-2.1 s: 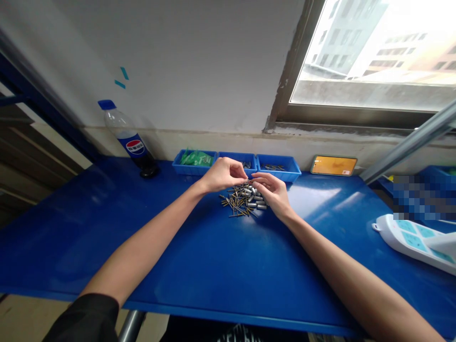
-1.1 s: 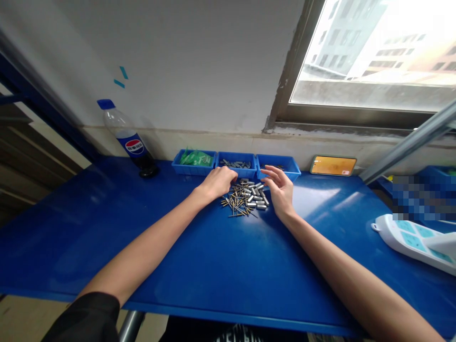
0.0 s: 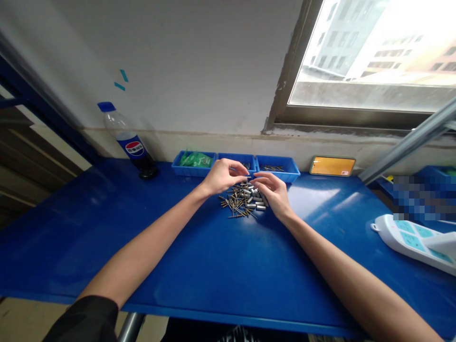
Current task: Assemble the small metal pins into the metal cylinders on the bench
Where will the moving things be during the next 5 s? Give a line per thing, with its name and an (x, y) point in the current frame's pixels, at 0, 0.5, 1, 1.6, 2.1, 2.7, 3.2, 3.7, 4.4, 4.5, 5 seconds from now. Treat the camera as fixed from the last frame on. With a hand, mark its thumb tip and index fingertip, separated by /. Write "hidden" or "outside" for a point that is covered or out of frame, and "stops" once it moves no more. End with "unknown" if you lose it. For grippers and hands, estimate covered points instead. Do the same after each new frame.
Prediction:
small metal pin: hidden hidden hidden hidden hidden hidden hidden hidden (243, 176) (248, 177) (252, 180)
right hand: (255, 183)/(254, 177) (253, 184)/(252, 180) (263, 179)/(264, 168) (264, 179)/(261, 172) (253, 184)/(252, 176) (265, 179)/(268, 166) (264, 181)/(264, 170) (263, 182)/(262, 172) (255, 182)/(254, 175) stops

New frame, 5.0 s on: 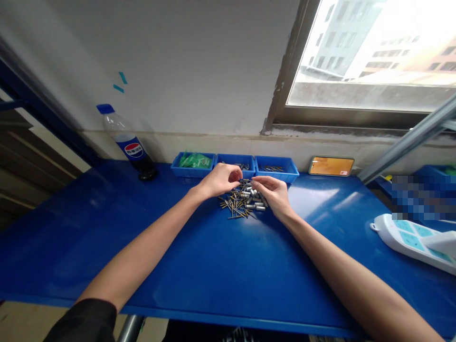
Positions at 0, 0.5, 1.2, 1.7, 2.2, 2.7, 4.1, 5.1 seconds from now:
left hand: (239, 184)/(241, 182) (232, 189)/(238, 189) (242, 180)/(245, 177) (244, 184)/(247, 181) (225, 196)/(231, 191) (218, 191)/(229, 189) (232, 188)/(238, 185) (245, 183)/(244, 181)
right hand: (254, 183)/(254, 179) (262, 177)/(264, 169) (256, 181)/(255, 175) (251, 185)/(250, 182) (263, 178)/(268, 166) (260, 180)/(262, 171) (261, 176)/(265, 165) (258, 181)/(256, 175)

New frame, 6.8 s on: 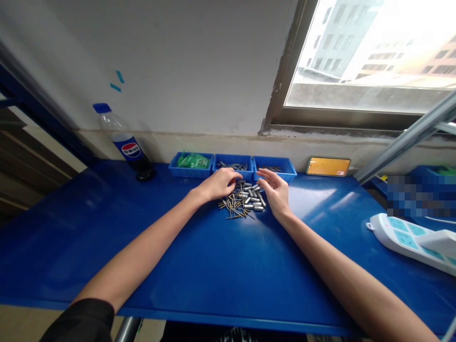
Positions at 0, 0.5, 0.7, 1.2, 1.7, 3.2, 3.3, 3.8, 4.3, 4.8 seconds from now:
small metal pin: (236, 181) (245, 182) (246, 182) hidden hidden hidden hidden hidden hidden hidden
left hand: (235, 183)/(244, 180) (245, 182)/(243, 181) (247, 184)/(243, 181) (236, 186)/(247, 186) (233, 184)/(236, 188) (230, 186)/(235, 187) (231, 185)/(236, 186) (241, 182)/(243, 181) (240, 186)/(241, 183) (232, 188)/(237, 189)
right hand: (258, 178)/(259, 171) (252, 183)/(251, 175) (248, 186)/(247, 181) (259, 177)/(263, 167) (259, 179)/(259, 171) (261, 182)/(260, 171) (261, 182)/(259, 172) (251, 184)/(249, 179) (258, 182)/(253, 180) (264, 180)/(263, 168)

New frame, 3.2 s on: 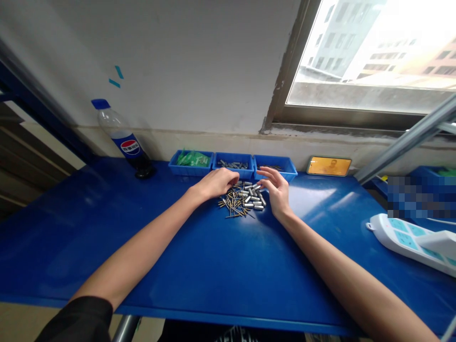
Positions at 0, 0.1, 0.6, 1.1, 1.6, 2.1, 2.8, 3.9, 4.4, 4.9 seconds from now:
left hand: (231, 185)/(236, 186) (232, 183)/(236, 185) (242, 181)/(243, 180) (240, 184)/(242, 182) (232, 186)/(238, 188) (236, 182)/(242, 182) (244, 185)/(242, 183) (238, 180)/(242, 179) (245, 184)/(245, 179) (225, 191)/(233, 189)
right hand: (262, 181)/(261, 170) (262, 181)/(260, 171) (252, 183)/(250, 178) (259, 181)/(253, 179) (265, 179)/(264, 167) (264, 180)/(261, 170) (255, 183)/(251, 180) (262, 181)/(258, 174) (254, 184)/(250, 181) (262, 180)/(262, 165)

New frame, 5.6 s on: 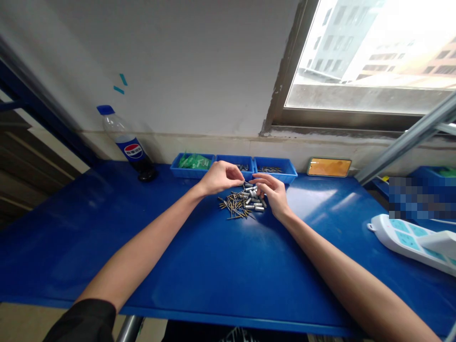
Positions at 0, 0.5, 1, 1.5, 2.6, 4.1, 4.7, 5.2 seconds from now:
small metal pin: hidden hidden hidden hidden hidden (228, 192) (233, 182) (238, 183)
left hand: (244, 183)/(243, 182) (245, 186)/(241, 186) (235, 195)/(236, 195) (240, 190)/(238, 190) (240, 183)/(240, 185) (226, 193)/(226, 192) (233, 182)/(231, 184) (236, 187)/(233, 188)
right hand: (258, 184)/(253, 177) (254, 186)/(251, 183) (268, 182)/(264, 167) (264, 183)/(259, 173) (264, 182)/(258, 177) (264, 182)/(259, 177) (255, 183)/(252, 178) (253, 183)/(252, 179)

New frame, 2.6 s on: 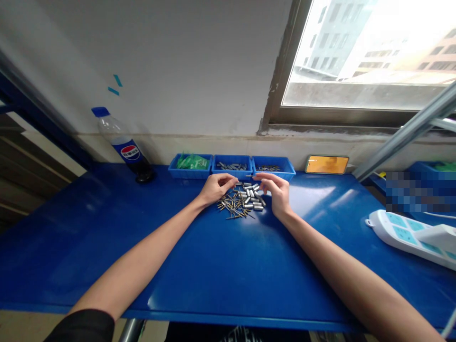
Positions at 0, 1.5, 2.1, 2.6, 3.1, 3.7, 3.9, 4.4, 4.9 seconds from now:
small metal pin: hidden (227, 192) (232, 182) (237, 182) hidden hidden hidden hidden hidden
left hand: (238, 183)/(239, 184) (225, 193)/(225, 192) (231, 182)/(229, 184) (235, 186)/(232, 188) (225, 200)/(225, 193) (228, 191)/(230, 185) (221, 193)/(225, 190) (218, 190)/(225, 186) (227, 184)/(228, 179)
right hand: (262, 181)/(256, 176) (263, 181)/(257, 176) (254, 182)/(251, 178) (251, 182)/(250, 178) (256, 179)/(256, 173) stops

